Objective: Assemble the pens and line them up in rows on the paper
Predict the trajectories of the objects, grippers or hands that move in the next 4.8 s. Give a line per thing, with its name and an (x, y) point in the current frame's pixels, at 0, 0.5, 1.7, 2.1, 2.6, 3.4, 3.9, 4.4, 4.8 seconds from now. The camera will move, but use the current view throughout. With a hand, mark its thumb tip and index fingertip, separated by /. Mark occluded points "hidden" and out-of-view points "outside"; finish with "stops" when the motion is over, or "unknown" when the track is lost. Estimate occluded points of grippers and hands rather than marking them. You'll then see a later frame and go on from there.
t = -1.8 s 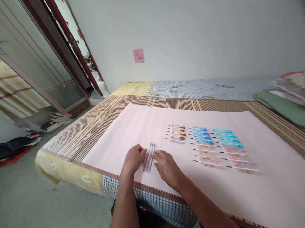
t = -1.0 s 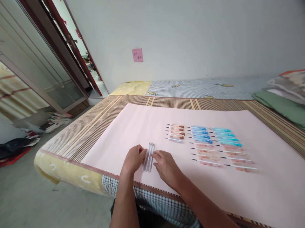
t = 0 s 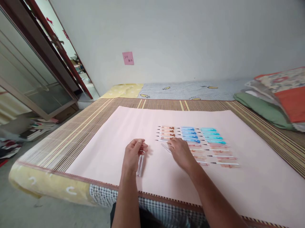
white pen grip section with tip: hidden hidden (159, 144) (153, 139) (151, 137) (152, 136) (152, 137) (154, 139) (155, 139)
white pen refill: (162, 141) (162, 141) hidden hidden (164, 148) (171, 134) (170, 135) (166, 138) (166, 137)
left hand: (143, 139)/(144, 141) (144, 136)/(145, 137) (156, 138)/(154, 140) (153, 137)/(152, 140) (148, 138)/(148, 139) (151, 137)/(150, 135) (154, 137)/(152, 136) (160, 138)/(158, 139) (159, 137)/(158, 139)
right hand: (170, 145)/(167, 147) (170, 147)/(164, 144) (170, 146)/(168, 145) (167, 142)/(165, 140) (173, 148)/(171, 152) (181, 131)/(179, 133) (179, 132)/(175, 132) (176, 133)/(170, 139) (177, 133)/(170, 132)

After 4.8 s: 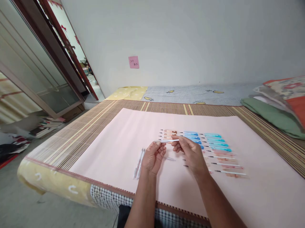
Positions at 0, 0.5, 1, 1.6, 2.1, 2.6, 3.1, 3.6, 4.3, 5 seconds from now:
translucent white pen barrel: (169, 159) (167, 158) (183, 137) (184, 137) (178, 142) (176, 142) (174, 143) stops
white pen grip section with tip: (157, 142) (148, 139) (151, 139) (153, 140) stops
white pen refill: (168, 141) (154, 135) (159, 136) (162, 138) (163, 142) stops
left hand: (161, 141)/(160, 143) (147, 140)/(147, 139) (150, 140)/(150, 140) (152, 139)/(151, 141) (155, 140)/(154, 143) (157, 141)/(155, 144) (155, 142)/(154, 138) (155, 138)/(154, 142) (156, 141)/(156, 135) (156, 139)/(156, 138)
right hand: (180, 137)/(172, 136) (171, 160)/(170, 161) (184, 137)/(182, 137) (185, 137)/(183, 136) (180, 142)/(177, 140) (177, 143)/(175, 141) (175, 143)/(173, 142) (171, 144)/(171, 144) (174, 142)/(174, 142) (171, 143)/(171, 142)

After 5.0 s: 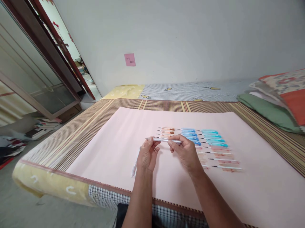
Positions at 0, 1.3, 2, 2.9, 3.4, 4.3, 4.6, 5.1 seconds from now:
translucent white pen barrel: (171, 141) (167, 145) (169, 145) (169, 146) (168, 145) (167, 147) (167, 143) (167, 141)
left hand: (153, 138)/(153, 137) (155, 138)/(154, 144) (158, 140)/(156, 136) (157, 139)/(154, 143) (159, 142)/(157, 137) (157, 140)/(155, 138) (151, 138)/(149, 138) (151, 137)/(149, 138)
right hand: (168, 141)/(169, 140) (166, 145)/(163, 145) (165, 144)/(162, 145) (166, 146)/(165, 146) (167, 145)/(164, 147) (169, 141)/(166, 146) (181, 135)/(173, 139) (176, 139)/(169, 139)

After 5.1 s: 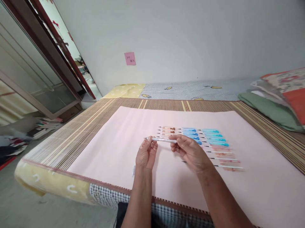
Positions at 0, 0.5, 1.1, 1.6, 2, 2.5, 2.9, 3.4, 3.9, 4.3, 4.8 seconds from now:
translucent white pen barrel: (167, 141) (173, 136) (181, 137) (182, 136) (183, 135) (187, 133) (185, 134) (182, 136) (183, 135) (182, 137) (178, 140)
white pen grip section with tip: (150, 139) (156, 138) (163, 141) (163, 141) (164, 142) (166, 140) (164, 139) (161, 140) (157, 139) (152, 138) (153, 138)
white pen refill: (159, 140) (164, 137) (171, 139) (172, 139) (173, 139) (175, 137) (173, 137) (170, 138) (167, 138) (158, 134) (159, 135)
left hand: (152, 136)/(150, 138) (159, 139)/(155, 135) (162, 136)/(165, 144) (160, 135)/(167, 145) (162, 136)/(167, 147) (162, 135)/(163, 146) (165, 138)/(163, 142) (167, 140)/(164, 137) (161, 137)/(160, 139) (152, 138)/(152, 138) (153, 137)/(154, 137)
right hand: (177, 139)/(170, 139) (177, 135)/(173, 134) (174, 136)/(174, 138) (174, 135)/(174, 138) (176, 135)/(176, 137) (183, 131)/(183, 136) (178, 133)/(178, 136) (175, 135)/(174, 138) (177, 134)/(176, 134) (178, 135)/(180, 135) (177, 135)/(176, 138)

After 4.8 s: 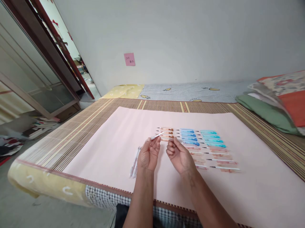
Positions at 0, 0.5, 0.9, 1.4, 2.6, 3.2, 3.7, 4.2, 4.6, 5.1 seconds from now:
translucent white pen barrel: (176, 141) (181, 137) (181, 135) (177, 139) (174, 139) (177, 139) (178, 138) (177, 138) (177, 138) (150, 156)
white pen grip section with tip: (151, 139) (148, 139) (150, 139) (149, 139) (155, 140) (158, 141) (158, 140) (158, 140) (158, 141) (138, 149)
white pen refill: (157, 136) (158, 136) (160, 137) (160, 139) (164, 140) (166, 140) (167, 140) (166, 140) (166, 140) (144, 152)
left hand: (151, 138)/(152, 138) (152, 136)/(152, 138) (153, 136)/(154, 139) (154, 135)/(153, 139) (162, 140)/(160, 139) (162, 140)/(160, 140) (163, 140)/(161, 141) (161, 138)/(162, 143) (163, 140)/(161, 139) (144, 149)/(142, 154)
right hand: (175, 136)/(174, 139) (177, 136)/(175, 137) (180, 134)/(178, 136) (175, 136)/(172, 138) (169, 138)/(168, 141) (169, 138)/(170, 141) (170, 137)/(171, 142) (170, 136)/(172, 141) (170, 137)/(171, 142) (151, 159)/(151, 162)

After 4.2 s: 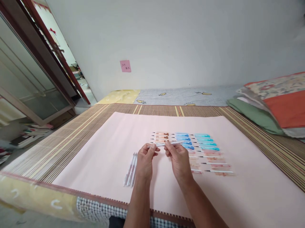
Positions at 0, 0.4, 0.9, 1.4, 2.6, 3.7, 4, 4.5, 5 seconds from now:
translucent white pen barrel: (172, 143) (171, 143) (145, 163) (148, 178) (139, 176) stops
white pen grip section with tip: (152, 146) (152, 147) (133, 156) (145, 161) (140, 161) (142, 159) (142, 159) (140, 162) (141, 161)
white pen refill: (161, 145) (161, 145) (139, 158) (148, 169) (141, 168) (142, 168) (142, 168) (140, 171) (140, 170)
left hand: (156, 144)/(157, 148) (157, 146)/(156, 145) (138, 155)/(136, 160) (117, 152)/(118, 157) (123, 160)/(121, 166) stops
right hand: (164, 141)/(166, 147) (164, 142)/(165, 148) (146, 166)/(146, 169) (142, 171)/(144, 159) (142, 185)/(140, 187) (149, 159)/(140, 150) (145, 160)/(139, 152) (142, 173)/(137, 161) (141, 185)/(136, 170)

